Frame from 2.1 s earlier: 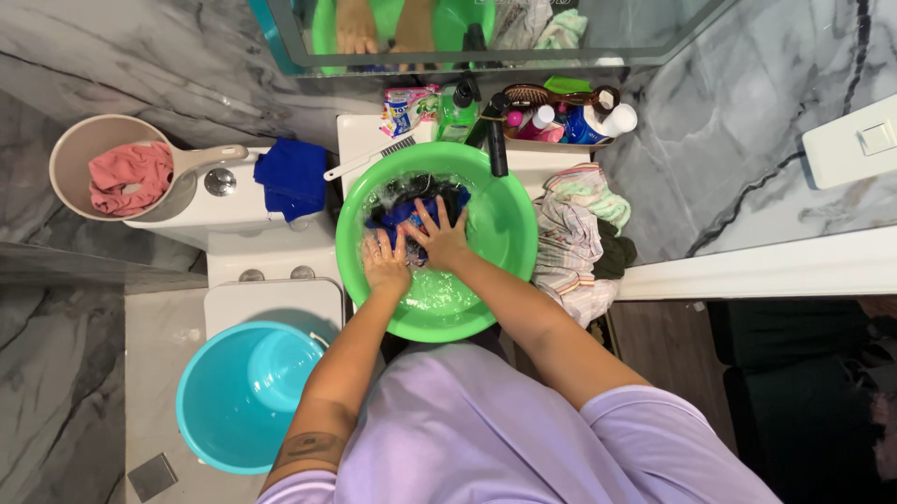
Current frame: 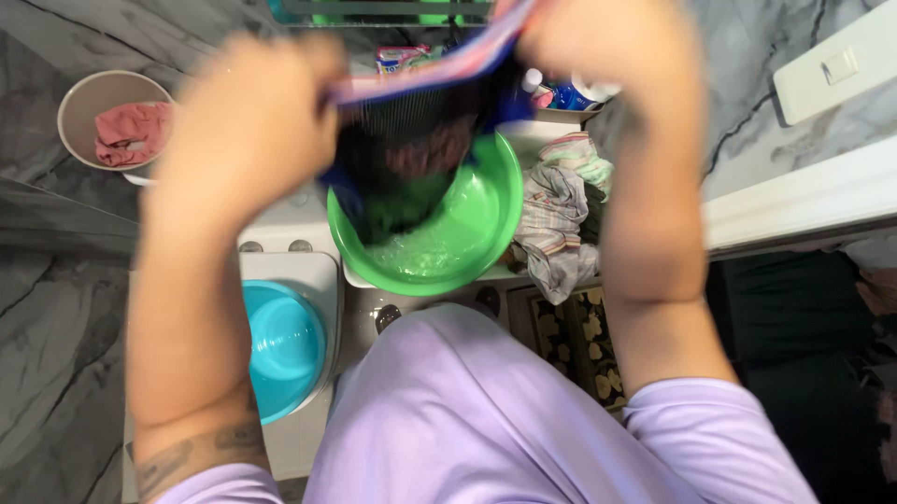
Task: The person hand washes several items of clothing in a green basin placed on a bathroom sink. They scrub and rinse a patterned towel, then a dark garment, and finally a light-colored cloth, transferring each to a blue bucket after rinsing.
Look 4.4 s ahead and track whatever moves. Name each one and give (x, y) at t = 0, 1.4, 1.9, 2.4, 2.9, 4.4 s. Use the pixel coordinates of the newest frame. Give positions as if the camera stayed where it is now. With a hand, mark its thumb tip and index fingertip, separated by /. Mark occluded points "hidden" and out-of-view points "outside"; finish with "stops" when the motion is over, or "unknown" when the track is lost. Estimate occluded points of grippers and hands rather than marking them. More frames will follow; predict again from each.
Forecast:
black and blue mesh garment: (413, 147) (420, 222) (414, 226) (411, 204) (405, 157) (409, 217)
left hand: (325, 111)/(322, 96) (408, 204)/(408, 181) (368, 213)/(373, 184) unknown

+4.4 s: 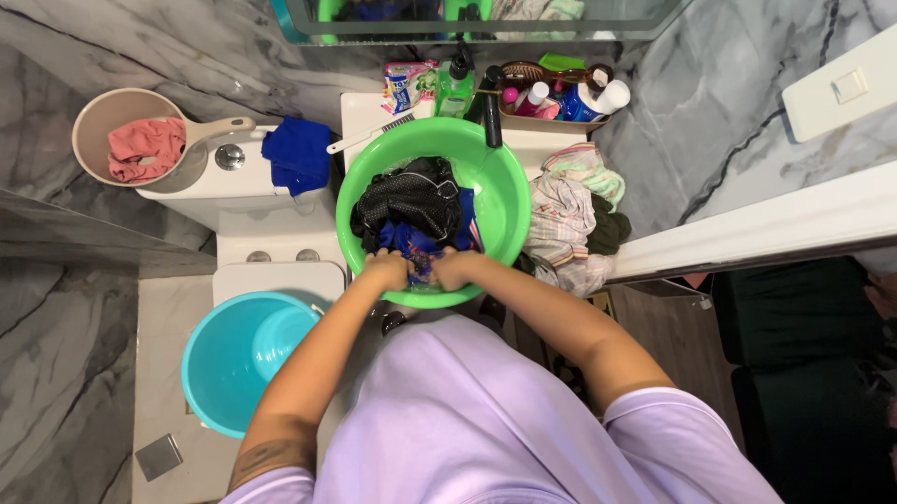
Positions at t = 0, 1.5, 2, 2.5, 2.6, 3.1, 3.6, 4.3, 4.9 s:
black and blue mesh garment: (413, 217) (414, 178) (420, 227) (420, 226) (420, 219) (429, 137) (479, 108) (412, 152) (415, 181)
left hand: (399, 283)/(408, 274) (316, 102)/(330, 100) (409, 210)/(408, 181) (403, 200)/(399, 177) (400, 186)/(396, 173) (456, 212)/(353, 122) (403, 157)/(402, 144) (373, 151)/(361, 121) (360, 163)/(376, 149)
right hand: (446, 287)/(436, 286) (493, 94)/(489, 79) (418, 199)/(417, 182) (423, 185)/(433, 170) (425, 179)/(434, 161) (445, 23)/(452, 10) (595, 0)/outside (468, 143)/(442, 129) (441, 151)/(424, 130)

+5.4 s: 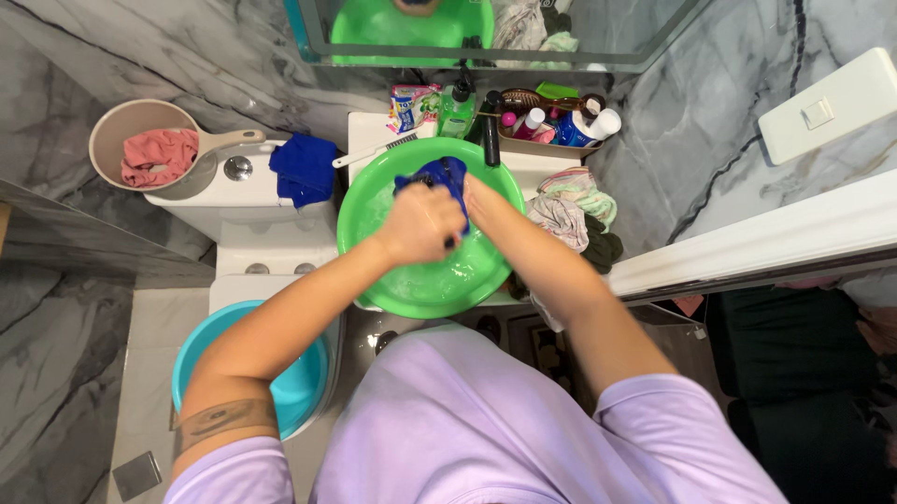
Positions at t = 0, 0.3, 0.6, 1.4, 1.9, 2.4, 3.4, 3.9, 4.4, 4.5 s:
black and blue mesh garment: (437, 185) (427, 210) (422, 226) (355, 213) (299, 272) (366, 229) (404, 197) (417, 209) (397, 216) (377, 226)
blue plastic bucket: (252, 371) (252, 371) (252, 371) (252, 371) (252, 371) (255, 374) (127, 412) (181, 396) (231, 361) (243, 363)
left hand: (450, 235)/(447, 228) (465, 274)/(463, 269) (456, 275)/(450, 271) (302, 205)/(310, 200) (233, 311)/(264, 291) (305, 414)/(309, 399) (154, 489)/(145, 473) (208, 391)/(191, 394) (303, 370)/(299, 355) (316, 374)/(305, 358)
right hand: (415, 166)/(401, 174) (404, 197)/(398, 206) (405, 207)/(394, 210) (403, 188)/(380, 201) (355, 222)/(316, 214) (422, 175)/(388, 168) (467, 157)/(438, 151) (469, 174)/(447, 163) (442, 179)/(421, 165) (418, 189)/(400, 171)

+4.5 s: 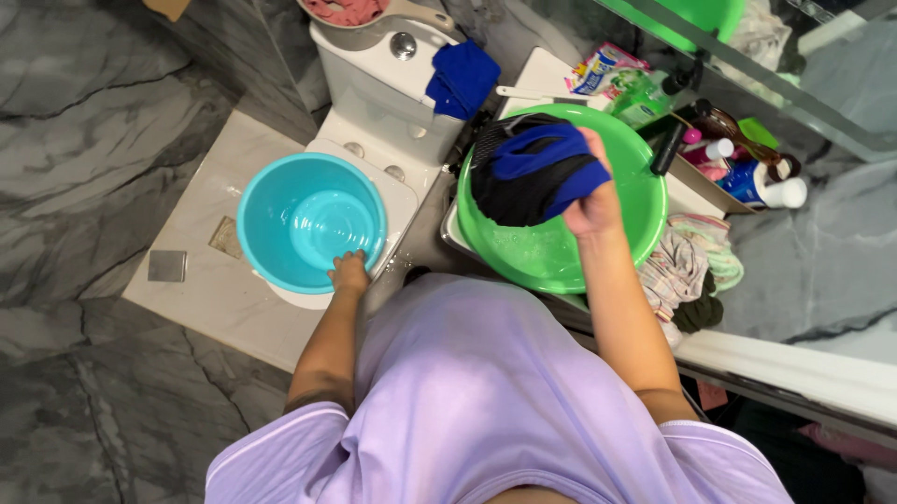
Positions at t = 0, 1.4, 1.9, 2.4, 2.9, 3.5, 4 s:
black and blue mesh garment: (535, 169) (338, 235) (355, 231) stops
light green striped cloth: (712, 249) (712, 249) (712, 249) (724, 250) (650, 203) (532, 198) (540, 178)
left hand: (364, 268)/(362, 250) (345, 240)/(324, 233) (505, 247)/(510, 217) (513, 243)/(520, 218) (571, 190)/(575, 176) (509, 194)/(510, 187) (541, 144)/(553, 155)
right hand: (584, 156)/(572, 129) (422, 218)/(414, 206) (634, 257)/(633, 241) (752, 259)/(754, 249) (725, 192)/(744, 188) (521, 215)/(535, 177) (530, 171)/(545, 168)

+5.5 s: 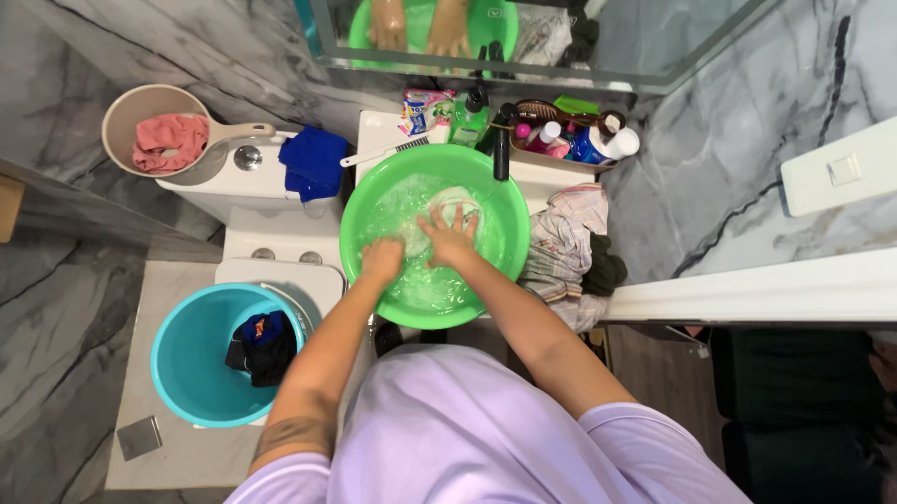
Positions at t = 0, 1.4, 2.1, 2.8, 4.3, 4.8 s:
light green striped cloth: (444, 217) (439, 218) (443, 211) (416, 236) (239, 374) (256, 358)
dark olive garment: (604, 266) (604, 266) (604, 266) (604, 266) (604, 266) (646, 272)
left hand: (397, 253)/(400, 246) (417, 225)/(423, 228) (457, 240)/(461, 238) (465, 258)/(471, 247) (257, 359)/(261, 353) (433, 271)/(441, 263)
right hand: (427, 269)/(415, 219) (447, 202)/(445, 176) (430, 165)/(430, 188) (383, 212)/(395, 213) (301, 311)/(298, 304) (617, 231)/(628, 213)

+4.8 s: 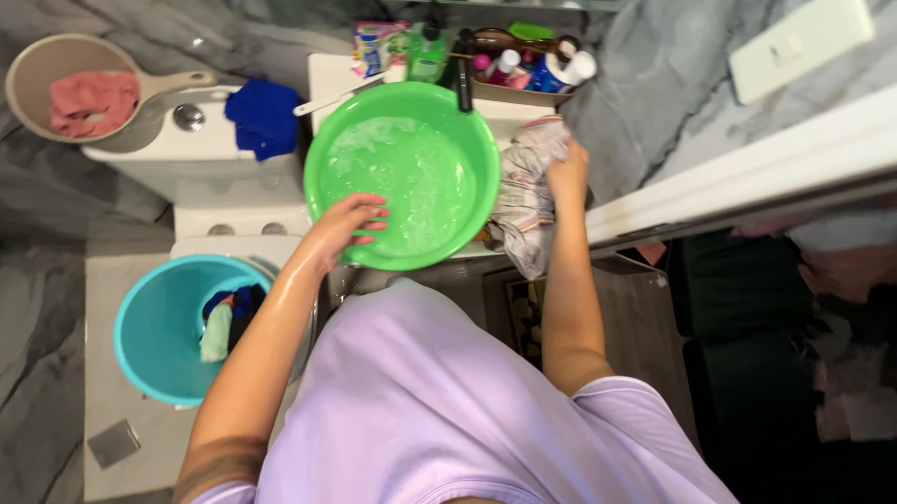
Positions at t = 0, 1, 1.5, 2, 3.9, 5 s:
dark olive garment: (584, 196) (549, 60) (396, 135) (377, 192) (357, 117) (364, 181)
left hand: (373, 211)/(381, 204) (536, 97)/outside (376, 187)/(362, 148) (362, 212)/(350, 193) (367, 28)/(365, 7) (385, 221)/(337, 184)
right hand: (554, 160)/(563, 141) (609, 3)/outside (472, 41)/(467, 31) (387, 177)/(371, 150) (380, 26)/outside (375, 162)/(373, 143)

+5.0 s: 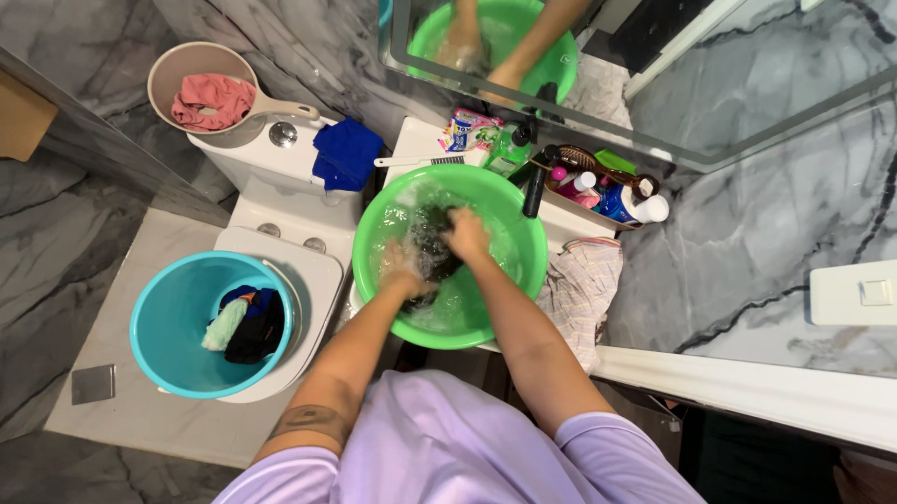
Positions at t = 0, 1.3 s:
dark olive garment: (432, 245) (466, 246)
left hand: (436, 288)/(406, 237) (439, 272)/(432, 236)
right hand: (447, 230)/(452, 212) (497, 228)/(487, 218)

